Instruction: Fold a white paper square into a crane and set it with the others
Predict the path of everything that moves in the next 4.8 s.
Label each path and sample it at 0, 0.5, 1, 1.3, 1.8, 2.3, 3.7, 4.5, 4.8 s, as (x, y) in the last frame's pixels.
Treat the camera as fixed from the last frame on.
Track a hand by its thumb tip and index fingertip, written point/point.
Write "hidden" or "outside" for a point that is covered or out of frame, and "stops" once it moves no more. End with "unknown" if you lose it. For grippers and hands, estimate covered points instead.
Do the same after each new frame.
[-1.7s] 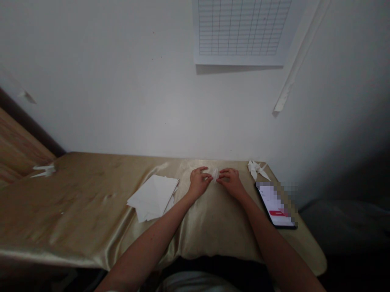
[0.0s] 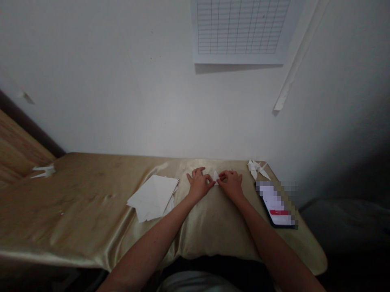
left hand: (214, 183)/(212, 183) (216, 184)/(217, 181) (216, 184)/(216, 177) (216, 184)/(215, 174) (215, 184)/(214, 171) (217, 185)/(218, 184) (215, 182)/(215, 173) (215, 183)/(214, 179) (214, 182)/(215, 179)

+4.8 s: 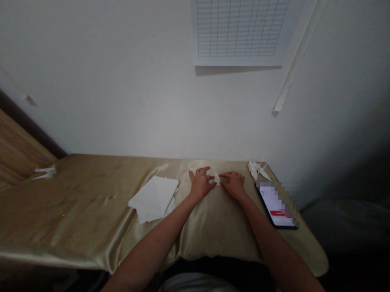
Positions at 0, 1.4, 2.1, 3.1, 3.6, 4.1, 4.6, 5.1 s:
right hand: (221, 182)/(219, 176) (221, 182)/(219, 183) (222, 184)/(217, 185) stops

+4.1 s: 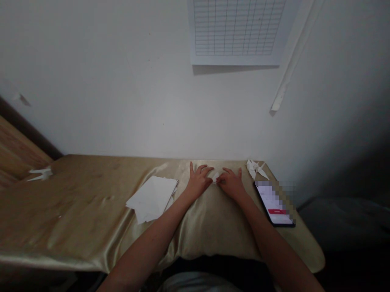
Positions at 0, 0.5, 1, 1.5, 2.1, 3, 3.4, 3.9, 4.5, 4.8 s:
left hand: (212, 182)/(211, 184) (212, 183)/(213, 184) (212, 183)/(213, 183) (212, 184)/(213, 182) (213, 184)/(214, 182) (212, 186)/(212, 185) (211, 185)/(212, 174) (211, 186)/(211, 177) (210, 180)/(208, 168) (209, 179)/(208, 170)
right hand: (220, 181)/(216, 184) (219, 181)/(216, 184) (218, 182)/(214, 183) (217, 183)/(217, 183) (218, 183)/(219, 184) (218, 182)/(217, 181) (218, 183)/(216, 180) (217, 182)/(216, 181) (222, 177)/(222, 177) (221, 179)/(220, 179)

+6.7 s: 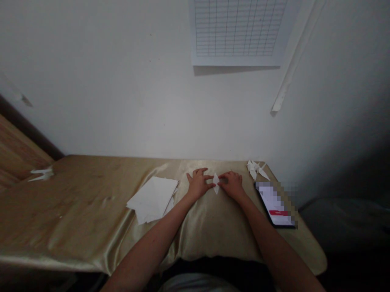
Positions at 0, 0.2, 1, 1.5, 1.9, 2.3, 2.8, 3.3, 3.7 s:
right hand: (219, 183)/(219, 178) (219, 183)/(219, 178) (220, 183)/(218, 184) (221, 185)/(217, 186) (221, 185)/(216, 186) (221, 186)/(216, 186) (220, 187)/(218, 186) stops

